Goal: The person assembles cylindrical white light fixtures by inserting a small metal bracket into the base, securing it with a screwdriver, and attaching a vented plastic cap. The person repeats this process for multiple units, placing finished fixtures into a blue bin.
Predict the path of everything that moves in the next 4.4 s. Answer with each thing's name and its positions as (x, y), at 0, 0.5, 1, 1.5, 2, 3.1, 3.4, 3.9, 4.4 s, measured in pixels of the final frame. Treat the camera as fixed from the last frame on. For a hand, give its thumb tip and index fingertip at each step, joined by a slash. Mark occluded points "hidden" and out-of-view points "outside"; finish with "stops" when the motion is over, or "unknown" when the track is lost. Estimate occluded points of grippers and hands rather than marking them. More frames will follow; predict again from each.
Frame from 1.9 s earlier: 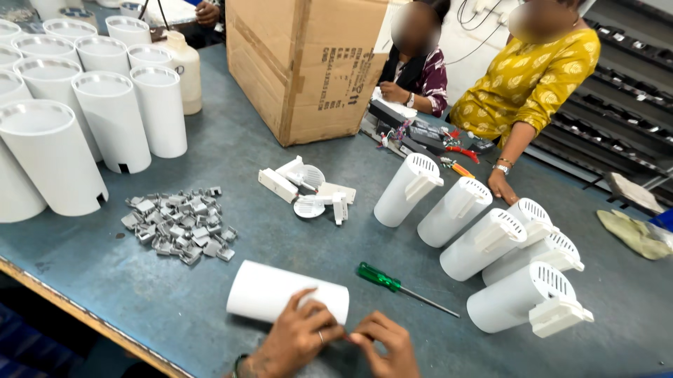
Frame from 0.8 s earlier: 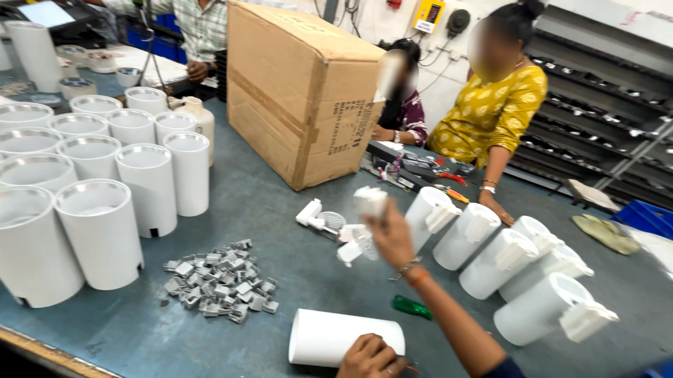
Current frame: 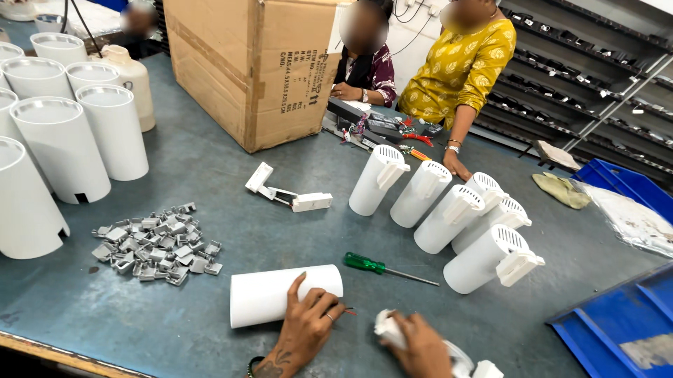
white cylindrical fixture housing: (286, 296) (278, 296) (270, 314) (268, 308) (270, 309) (286, 299) stops
vented white cap with attached driver and track adapter: (447, 355) (414, 357) (413, 361) (420, 356) (421, 354) (412, 338) stops
green-handled screwdriver: (384, 269) (384, 269) (384, 269) (384, 269) (384, 269) (383, 272) (421, 253) (443, 297) (408, 291)
left hand: (332, 313)/(340, 307) (322, 312)/(336, 300) (324, 345)/(328, 340) (320, 328)/(326, 320) (324, 334)/(327, 327) (332, 331)/(338, 329) (336, 330)/(340, 330) (339, 339)/(343, 335) (333, 341)/(339, 337)
right hand: (385, 343)/(392, 311) (354, 302)/(345, 293) (333, 319)/(327, 313) (348, 325)/(334, 311) (345, 333)/(342, 326) (359, 277)/(357, 257) (414, 253)/(423, 241) (519, 306)/(452, 296) (450, 275)/(409, 295)

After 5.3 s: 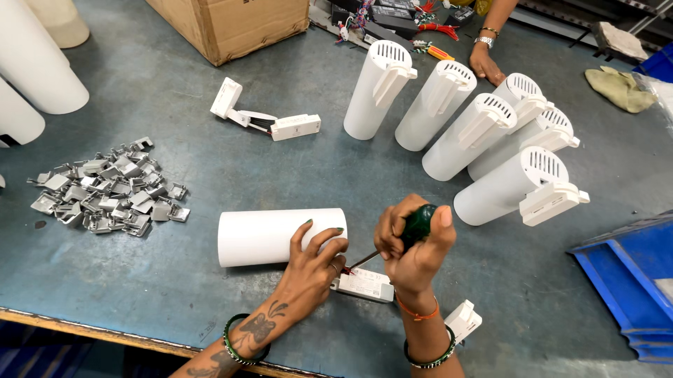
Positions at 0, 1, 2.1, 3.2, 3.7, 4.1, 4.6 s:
green-handled screwdriver: (397, 238) (428, 250) (422, 248) (400, 253) (402, 258) (407, 259) (409, 260)
right hand: (452, 211)/(401, 236) (503, 234)/(437, 246) (487, 227)/(429, 244) (449, 233)/(401, 251) (457, 243)/(405, 258) (465, 248)/(410, 258) (468, 250)/(411, 260)

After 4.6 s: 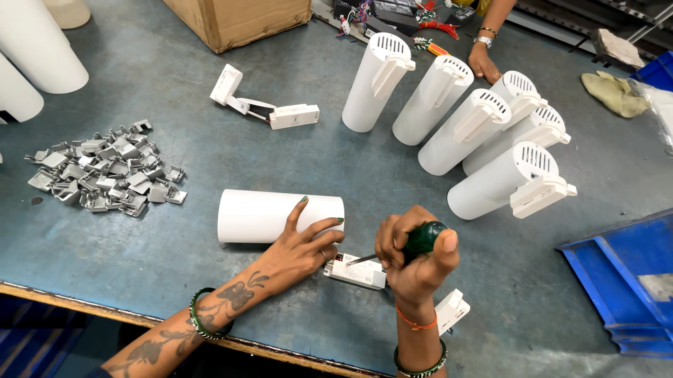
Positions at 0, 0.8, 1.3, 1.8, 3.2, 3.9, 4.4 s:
vented white cap with attached driver and track adapter: (381, 278) (381, 278) (381, 278) (381, 278) (419, 287) (408, 263) (419, 275)
green-handled screwdriver: (402, 247) (403, 240) (393, 225) (390, 221) (409, 231) stops
left hand: (327, 259)/(330, 256) (332, 255)/(335, 251) (335, 256)/(330, 256) (335, 259)/(333, 257) (302, 239)/(328, 212) (280, 234)/(310, 205) (334, 257)/(342, 245)
right hand: (458, 237)/(403, 248) (460, 227)/(407, 237) (447, 198)/(398, 219) (440, 191)/(393, 218) (343, 276)/(353, 244) (351, 268)/(357, 240) (351, 272)/(356, 243)

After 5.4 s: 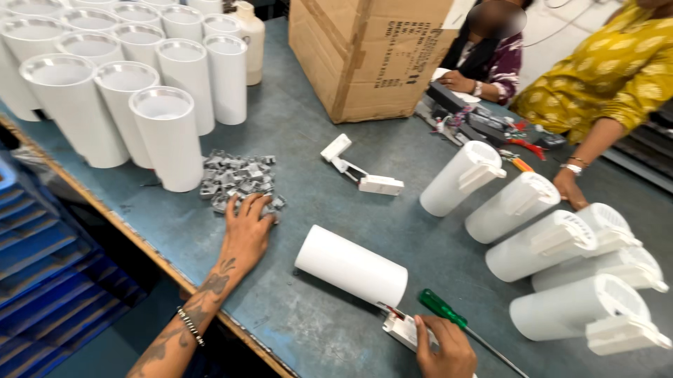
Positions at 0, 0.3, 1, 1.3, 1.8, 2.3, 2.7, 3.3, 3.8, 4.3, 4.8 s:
white cylindrical fixture housing: (351, 267) (351, 267) (351, 267) (350, 265) (337, 263) (334, 269) (333, 273) (331, 277) (332, 278) (330, 280) (331, 283)
vented white cap with attached driver and track adapter: (410, 334) (457, 368) outside (460, 375) (454, 369) (459, 374) (461, 373) outside outside outside outside
small grey bracket clip: hidden (303, 259) (418, 316) hidden hidden hidden hidden hidden hidden hidden hidden
left hand: (269, 225)/(273, 219) (309, 264)/(311, 256) (363, 304)/(373, 266) (332, 282)/(381, 253) (348, 311)/(377, 261) (362, 327)/(394, 307) (358, 319)/(390, 308) (359, 324)/(389, 313) (360, 329)/(388, 317) (359, 332)/(388, 319) (359, 335)/(389, 319)
right hand: (419, 320)/(423, 317) (406, 323)/(406, 321) (411, 323)/(428, 304) (389, 321)/(401, 308) (387, 322)/(400, 297) (388, 325)/(396, 312) (389, 324)/(393, 316) (388, 330)/(395, 326) (388, 338)/(394, 332) (391, 341)/(397, 335) (390, 345)/(392, 335)

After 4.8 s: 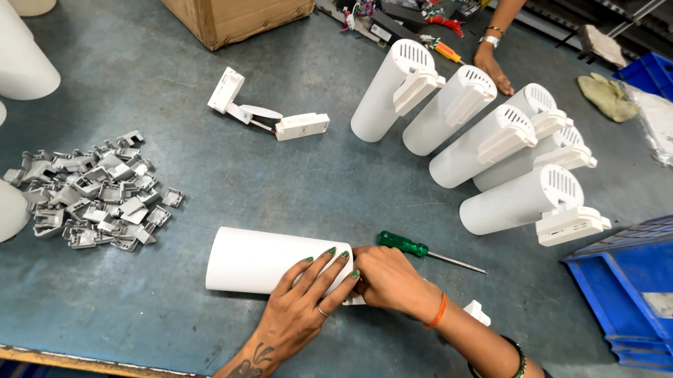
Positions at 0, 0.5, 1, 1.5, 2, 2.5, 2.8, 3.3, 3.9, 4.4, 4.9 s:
white cylindrical fixture housing: (280, 262) (281, 254) (282, 250) (281, 253) (281, 252) (278, 255) (275, 256) (269, 255) (280, 255) (329, 296) (327, 300)
vented white cap with attached driver and track adapter: (475, 312) (426, 288) (420, 296) (419, 296) (418, 293) (418, 294) (417, 297) (408, 283) (498, 263) (541, 188) (416, 225)
left hand: (327, 295)/(353, 272) (319, 280)/(348, 255) (323, 281)/(348, 255) (325, 283)/(348, 256) (324, 282)/(348, 256) (323, 284)/(344, 255) (317, 277)/(342, 254) (314, 275)/(341, 247) (335, 275)/(342, 222) (368, 276)/(336, 198) (339, 246)/(372, 199)
right hand: (360, 288)/(359, 277) (355, 284)/(354, 267) (340, 300)/(349, 276) (337, 293)/(346, 282) (331, 292)/(349, 284) (334, 293)/(344, 280) (419, 293)/(432, 268) (436, 297)/(455, 283) (560, 306)/(586, 285) outside (502, 272)/(523, 240)

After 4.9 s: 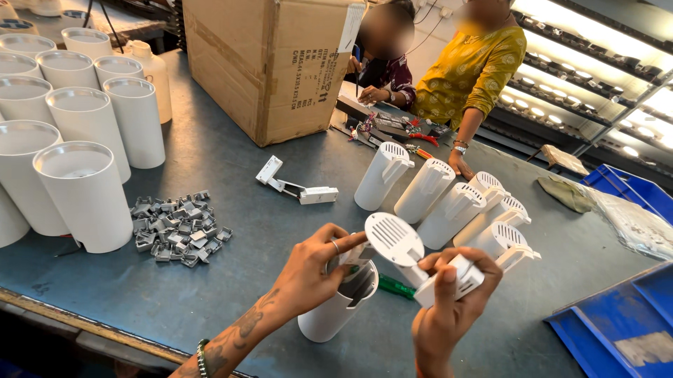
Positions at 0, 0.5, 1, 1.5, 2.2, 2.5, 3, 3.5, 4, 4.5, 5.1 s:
white cylindrical fixture housing: (334, 305) (331, 305) (332, 307) (331, 307) (332, 303) (330, 301) (341, 298) (336, 305) (322, 304) (317, 296) (390, 218)
vented white cap with attached driver and track adapter: (394, 239) (369, 269) (380, 256) (371, 267) (377, 269) (367, 271) (358, 287) (354, 284) (325, 281) (320, 273) (398, 193)
left hand: (345, 270)/(368, 234) (355, 268)/(365, 244) (347, 271)/(356, 261) (360, 289)/(354, 241) (339, 259)/(361, 232) (337, 256)/(374, 237) (369, 300)/(379, 294) (354, 289)/(365, 282) (319, 320)/(307, 283) (328, 313)/(323, 265) (403, 219)/(397, 187)
right hand: (450, 266)/(465, 251) (400, 309)/(418, 292) (420, 308)/(436, 290) (391, 321)/(414, 304) (432, 311)/(430, 295) (401, 326)/(414, 305) (379, 337)/(388, 311) (366, 273)/(371, 262) (353, 289)/(363, 278) (329, 298)/(342, 283) (329, 292)/(340, 284)

